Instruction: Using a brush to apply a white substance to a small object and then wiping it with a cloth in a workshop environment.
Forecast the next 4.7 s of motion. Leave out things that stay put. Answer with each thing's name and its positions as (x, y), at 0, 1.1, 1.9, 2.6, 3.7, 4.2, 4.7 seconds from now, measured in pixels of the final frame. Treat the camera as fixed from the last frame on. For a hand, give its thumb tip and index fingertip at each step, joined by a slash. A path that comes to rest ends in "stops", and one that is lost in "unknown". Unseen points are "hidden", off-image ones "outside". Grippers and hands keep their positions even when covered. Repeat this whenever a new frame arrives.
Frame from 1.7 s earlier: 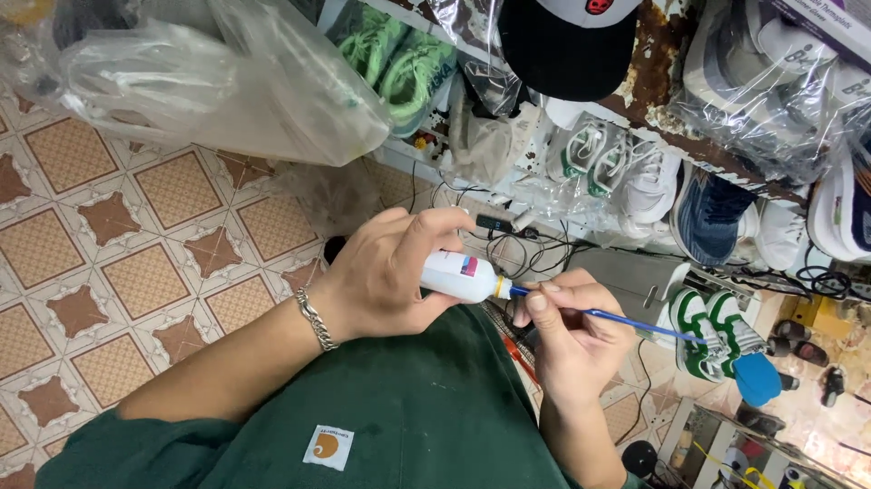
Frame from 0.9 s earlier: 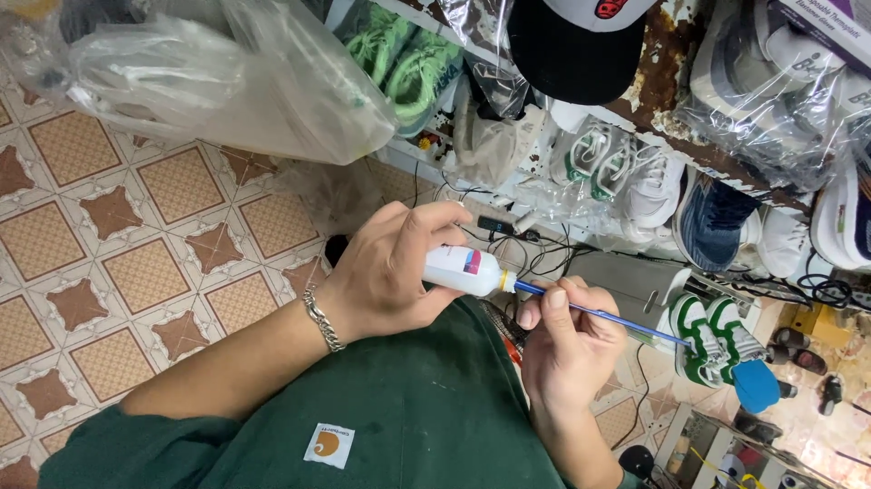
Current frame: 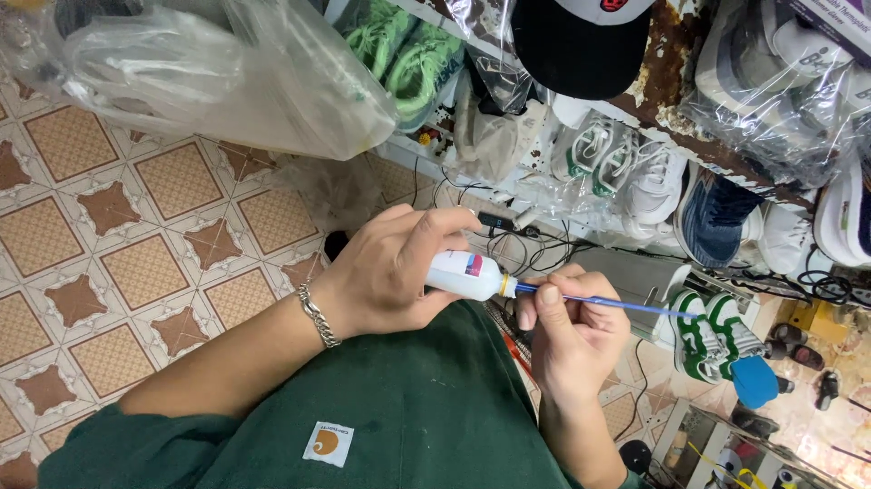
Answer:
small white plastic bottle: (464, 274) (447, 246) (503, 209) outside hidden hidden hidden
blue-handled flat paintbrush: (596, 302) (654, 309) (720, 279) outside hidden hidden hidden
left hand: (469, 286)/(469, 226) (456, 259)/(447, 196) (544, 254)/(527, 213) outside unknown
right hand: (547, 291)/(554, 285) (678, 308)/(687, 307) (779, 315)/(740, 300) outside unknown

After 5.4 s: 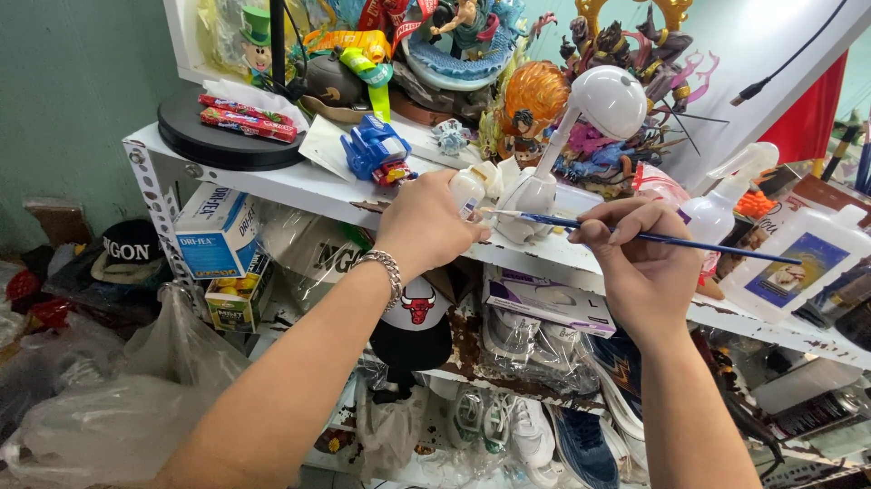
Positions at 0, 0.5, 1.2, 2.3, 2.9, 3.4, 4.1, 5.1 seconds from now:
small white plastic bottle: (465, 192) (465, 191) (465, 195) (432, 378) (409, 424) (413, 438) (407, 451) (410, 427)
blue-handled flat paintbrush: (637, 234) (647, 254) (654, 274) (649, 395) (587, 421) (573, 439) (545, 477) (532, 414)
left hand: (486, 233)/(461, 187) (485, 233)/(458, 187) (490, 239)/(464, 205) (442, 375)/(427, 372) (439, 409)/(396, 419) (441, 425)/(397, 432) (422, 450)/(390, 441) (391, 413)/(402, 406)
right hand: (588, 222)/(610, 244) (596, 237)/(618, 263) (616, 260)/(638, 277) (675, 390)/(719, 392) (594, 411)/(630, 412) (551, 433)/(597, 428) (474, 465)/(498, 466) (489, 414)/(518, 421)

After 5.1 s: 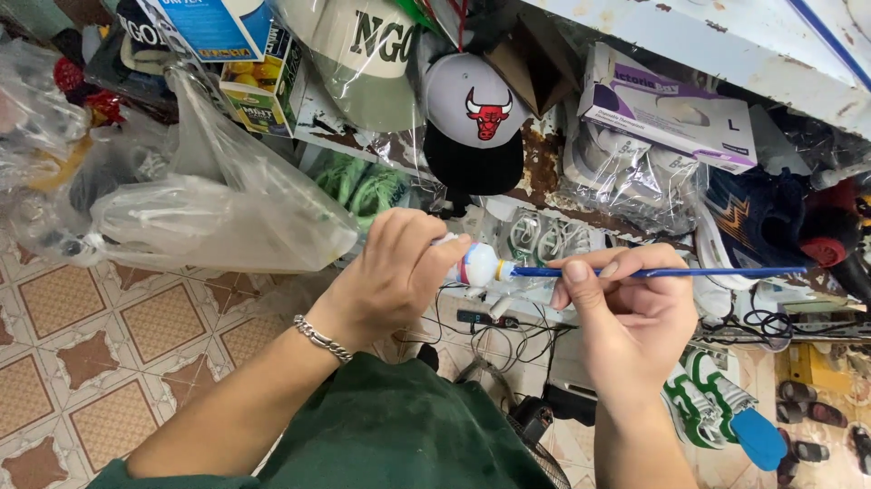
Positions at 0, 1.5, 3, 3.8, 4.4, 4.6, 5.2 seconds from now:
small white plastic bottle: (471, 265) (483, 256) (493, 278) (471, 256) (489, 145) (522, 19) outside
blue-handled flat paintbrush: (633, 273) (740, 294) (638, 282) (731, 282) (778, 211) (837, 168) (862, 43)
left hand: (450, 248)/(463, 242) (484, 260)/(464, 242) (469, 277)/(472, 267) (482, 274)/(461, 241) (557, 161)/(527, 150) (615, 51)/(575, 40) outside
right hand: (573, 264)/(612, 278) (751, 283)/(773, 293) (588, 279)/(613, 297) (751, 272)/(768, 289) (857, 223)/(813, 239) outside/(859, 197) outside

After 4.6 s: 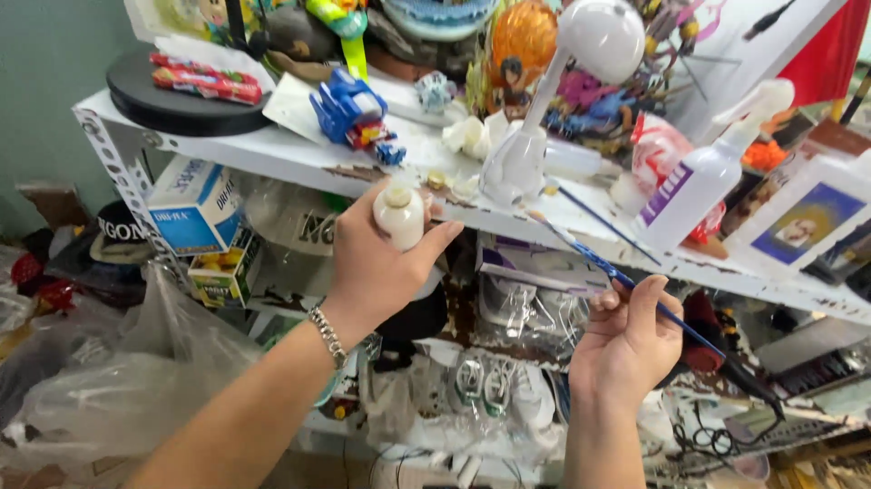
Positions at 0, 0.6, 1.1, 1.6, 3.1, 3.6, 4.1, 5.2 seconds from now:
small white plastic bottle: (399, 215) (448, 150) (446, 154) (448, 155) (443, 150) stops
blue-handled flat paintbrush: (626, 283) (599, 213) (596, 217) (599, 222) (561, 272) (542, 258) (541, 260) (573, 261)
left hand: (457, 227)/(431, 223) (464, 192)/(441, 138) (462, 190)/(437, 142) (467, 195)/(435, 142) (480, 203)/(439, 179) (472, 191)/(439, 148) (471, 194)/(437, 150) (478, 206)/(434, 174)
right hand: (659, 280)/(648, 300) (603, 195)/(614, 212) (601, 199)/(616, 219) (602, 213)/(624, 234) (551, 267)/(558, 293) (515, 230)/(522, 269) (519, 242)/(520, 282) (570, 255)/(582, 276)

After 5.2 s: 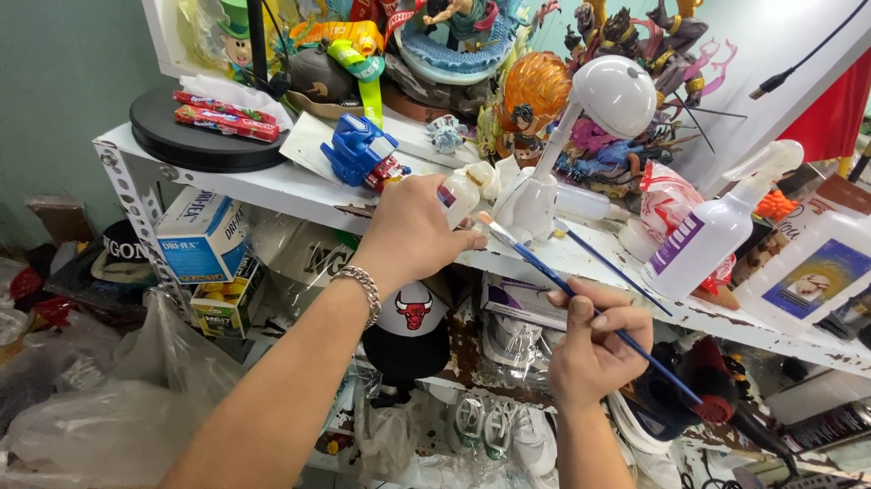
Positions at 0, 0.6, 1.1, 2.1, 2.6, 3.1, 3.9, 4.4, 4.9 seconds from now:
small white plastic bottle: (457, 197) (454, 204) (386, 199) (444, 181) (468, 168) (477, 179) (413, 425) outside outside
blue-handled flat paintbrush: (589, 308) (659, 445) outside outside outside outside outside outside outside
gold bottle cap: hidden hidden (466, 219) hidden hidden hidden (464, 450) outside outside
left hand: (493, 248)/(450, 214) (485, 237)/(451, 223) (445, 191)/(426, 201) (439, 213)/(430, 199) (452, 204)/(472, 152) (466, 217)/(467, 202) (463, 464)/(463, 442) outside outside
right hand: (586, 303)/(599, 325) (681, 464)/(683, 481) outside outside/(552, 484) unknown

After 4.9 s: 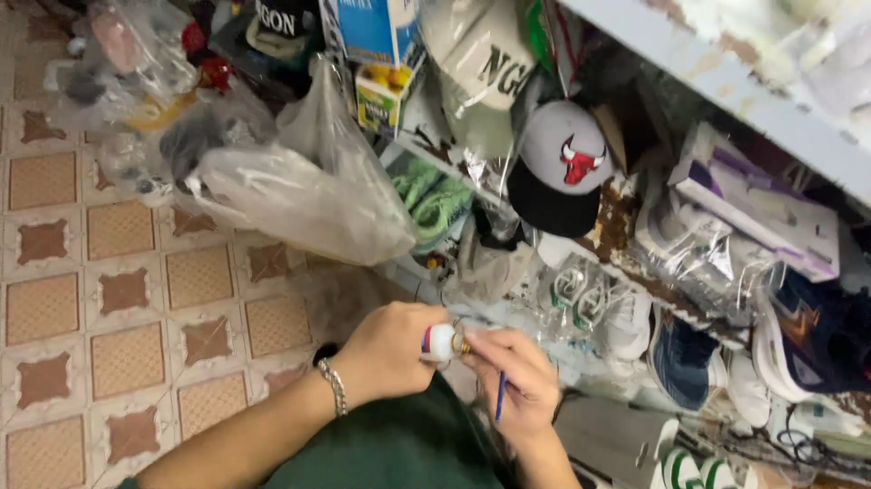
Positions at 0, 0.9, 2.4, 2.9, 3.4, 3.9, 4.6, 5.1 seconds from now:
small white plastic bottle: (435, 342) (514, 327) outside outside outside hidden hidden hidden
blue-handled flat paintbrush: (499, 394) hidden hidden hidden (585, 346) (509, 337) (439, 309) (424, 298)
gold bottle cap: (460, 345) (541, 313) outside outside hidden hidden hidden hidden
white wiping tissue: outside outside outside outside (475, 202) (466, 309) (406, 284) (404, 283)
left hand: (425, 356)/(429, 347) (541, 354)/(548, 329) outside outside (468, 170)/(461, 183) (485, 334)/(507, 311) (421, 304)/(433, 294) (417, 297)/(429, 281)

